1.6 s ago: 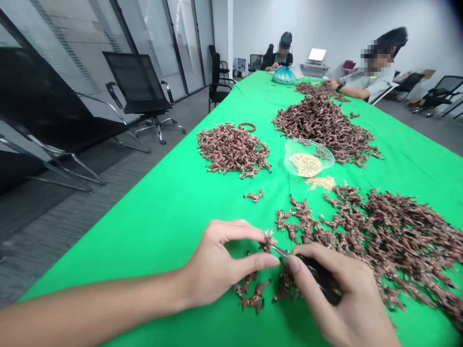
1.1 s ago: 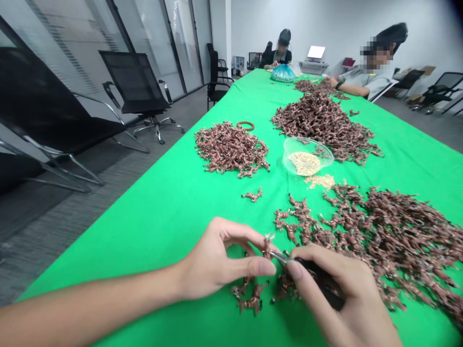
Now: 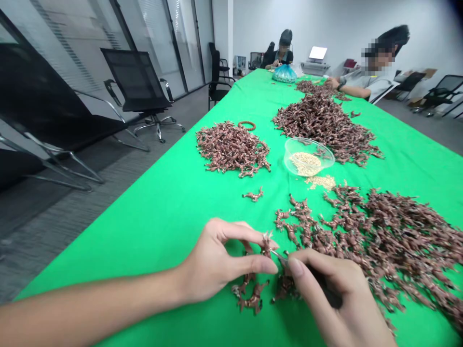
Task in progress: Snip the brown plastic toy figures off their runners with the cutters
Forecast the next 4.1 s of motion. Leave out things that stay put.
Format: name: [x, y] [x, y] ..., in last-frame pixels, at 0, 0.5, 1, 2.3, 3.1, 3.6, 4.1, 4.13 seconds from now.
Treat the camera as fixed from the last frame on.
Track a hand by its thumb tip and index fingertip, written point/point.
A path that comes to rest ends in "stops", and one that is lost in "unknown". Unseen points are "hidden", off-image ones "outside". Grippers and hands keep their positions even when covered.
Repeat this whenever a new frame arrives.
black-handled cutters: [310, 275] [315, 271] [304, 268] [304, 272] [315, 266] [304, 270] stops
brown plastic toy figure: [265, 247] [264, 242] [264, 245] [264, 252] [268, 251] [267, 258] [266, 262] [266, 262]
left hand: [276, 275]/[275, 254] [276, 261]/[280, 248] [276, 258]/[279, 242] [272, 250]/[279, 259] [276, 269]/[280, 248] [278, 268]/[277, 257] [276, 262]/[278, 260] [276, 262]/[278, 260]
right hand: [289, 269]/[290, 287] [299, 264]/[296, 269] [293, 269]/[297, 253] [301, 270]/[309, 266] [298, 264]/[299, 261] [297, 268]/[306, 262] [299, 274]/[308, 266] [299, 274]/[307, 266]

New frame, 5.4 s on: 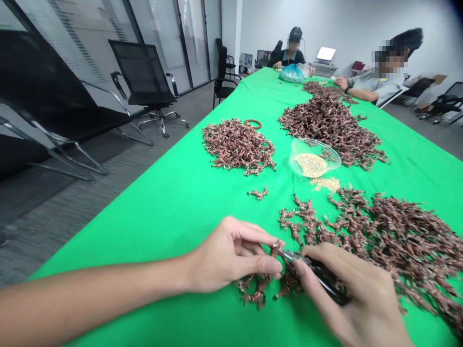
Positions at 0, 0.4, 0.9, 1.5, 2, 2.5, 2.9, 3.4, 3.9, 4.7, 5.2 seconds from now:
black-handled cutters: [314, 271] [323, 276] [328, 270] [310, 270] [310, 273] [313, 276] [318, 272] [328, 259] [370, 228] [347, 236] [340, 229]
brown plastic toy figure: [275, 252] [271, 261] [272, 256] [275, 255] [275, 257] [274, 256] [269, 253] [263, 243] hidden hidden hidden
left hand: [285, 273]/[287, 255] [287, 278]/[296, 264] [284, 269]/[290, 253] [282, 278]/[280, 256] [283, 280]/[280, 257] [284, 286]/[284, 258] [284, 274]/[286, 256] [283, 262]/[282, 251] [260, 184]/[255, 177] [350, 232]/[332, 226] [352, 237]/[324, 236]
right hand: [304, 266]/[303, 260] [306, 271]/[300, 271] [308, 261]/[304, 262] [298, 268]/[308, 256] [298, 270]/[308, 261] [301, 271]/[307, 257] [309, 267]/[308, 255] [319, 258]/[312, 245] [381, 227]/[356, 220] [360, 228]/[340, 236] [349, 237]/[333, 243]

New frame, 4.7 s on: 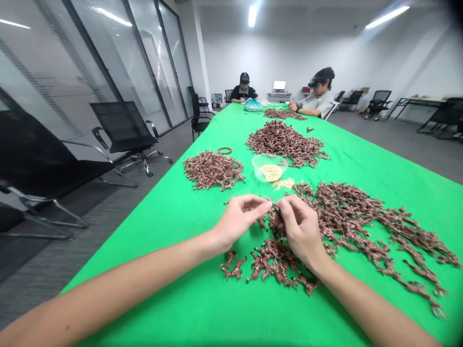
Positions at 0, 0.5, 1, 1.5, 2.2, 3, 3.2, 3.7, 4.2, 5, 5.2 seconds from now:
black-handled cutters: [279, 210] [276, 208] [273, 205] [270, 203] [282, 217] [281, 216] [282, 216] [277, 210] [275, 226] [269, 229] [268, 230]
brown plastic toy figure: [255, 215] [255, 215] [255, 215] [255, 215] [251, 214] [247, 208] [248, 207] [248, 218] [246, 219] [246, 224] [246, 225]
brown plastic toy figure: [261, 222] [261, 222] [261, 222] [261, 222] [256, 227] [243, 217] [243, 217] hidden hidden hidden hidden
left hand: [275, 206]/[273, 208] [274, 208]/[265, 213] [250, 200]/[246, 207] [238, 204]/[239, 198] [256, 226]/[252, 211] [247, 210]/[252, 205] [249, 208]/[252, 202] [252, 216]/[256, 212] [256, 229]/[255, 204] [258, 241]/[255, 214] [258, 242]/[256, 214]
right hand: [282, 203]/[278, 212] [274, 209]/[272, 217] [251, 203]/[251, 217] [270, 195]/[274, 214] [280, 221]/[275, 218] [282, 221]/[275, 216] [282, 221]/[275, 215] [280, 218]/[270, 207] [271, 229]/[268, 219] [266, 231]/[266, 224] [266, 232]/[266, 224]

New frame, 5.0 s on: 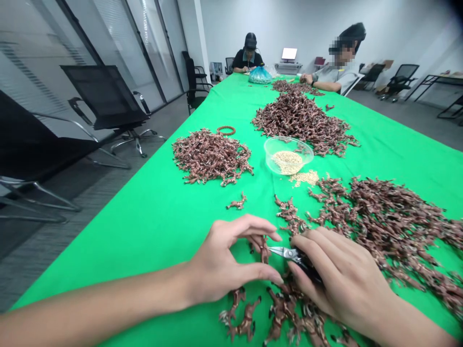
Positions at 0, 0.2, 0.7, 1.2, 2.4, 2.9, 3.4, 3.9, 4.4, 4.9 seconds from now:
black-handled cutters: [298, 259] [297, 260] [298, 259] [304, 268] [305, 258] [309, 256] [308, 261] [308, 264] [308, 262] [303, 260]
brown plastic toy figure: [261, 248] [260, 249] [261, 251] [262, 258] [260, 239] [272, 251] [275, 265] [271, 269] [271, 265] [273, 254]
left hand: [285, 288]/[277, 234] [285, 290]/[278, 236] [286, 291]/[280, 238] [286, 297]/[286, 251] [281, 273]/[280, 226] [274, 248]/[276, 240] [278, 255]/[278, 246] [277, 258]/[280, 249] [280, 261]/[278, 237] [285, 286]/[273, 242]
right hand: [293, 263]/[294, 250] [293, 264]/[293, 250] [293, 265]/[293, 251] [299, 272]/[302, 280] [297, 263]/[292, 254] [305, 261]/[298, 246] [303, 262]/[301, 247] [302, 266]/[299, 250] [302, 262]/[302, 250] [296, 259]/[301, 247]

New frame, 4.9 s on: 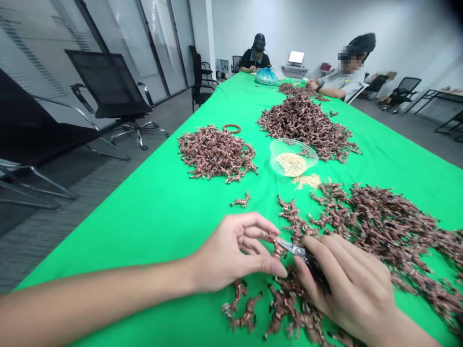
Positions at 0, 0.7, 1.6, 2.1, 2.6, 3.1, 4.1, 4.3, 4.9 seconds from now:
black-handled cutters: [305, 258] [301, 263] [297, 266] [298, 267] [315, 252] [319, 249] [306, 267] [310, 265] [317, 265]
brown plastic toy figure: [278, 251] [270, 245] [268, 246] [268, 246] [267, 229] [265, 219] [217, 135] hidden hidden
left hand: [289, 281]/[277, 240] [285, 266]/[270, 246] [267, 251]/[262, 257] [267, 248]/[262, 254] [279, 234]/[266, 226] [274, 222]/[267, 215] [243, 139]/[236, 136] [232, 128]/[222, 124] [247, 209]/[246, 200]
right hand: [299, 257]/[304, 245] [294, 264]/[299, 248] [289, 269]/[292, 254] [289, 266]/[292, 254] [307, 255]/[308, 239] [311, 253]/[311, 238] [299, 272]/[292, 259] [301, 270]/[294, 256] [308, 270]/[298, 252]

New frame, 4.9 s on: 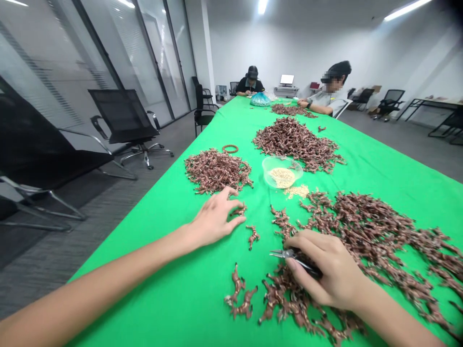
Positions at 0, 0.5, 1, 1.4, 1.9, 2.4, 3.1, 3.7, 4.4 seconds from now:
black-handled cutters: [298, 258] [300, 253] [294, 254] [292, 258] [294, 263] [295, 255] [287, 258] [286, 259] [286, 263]
brown plastic toy figure: [239, 211] [254, 219] [262, 243] [262, 246] [262, 248] [256, 238] [255, 246] [258, 250] [259, 250]
left hand: [244, 218]/[244, 210] [258, 231]/[258, 222] [264, 260]/[268, 250] [264, 263]/[268, 251] [266, 264]/[268, 249] [263, 255]/[262, 244] [265, 262]/[259, 247] [266, 264]/[266, 256] [266, 265]/[267, 263]
right hand: [292, 263]/[284, 249] [292, 257]/[286, 243] [287, 259]/[284, 249] [287, 262]/[283, 254] [283, 264]/[280, 266] [284, 258]/[286, 262] [283, 262]/[281, 247] [280, 262]/[281, 250] [281, 265]/[283, 253]

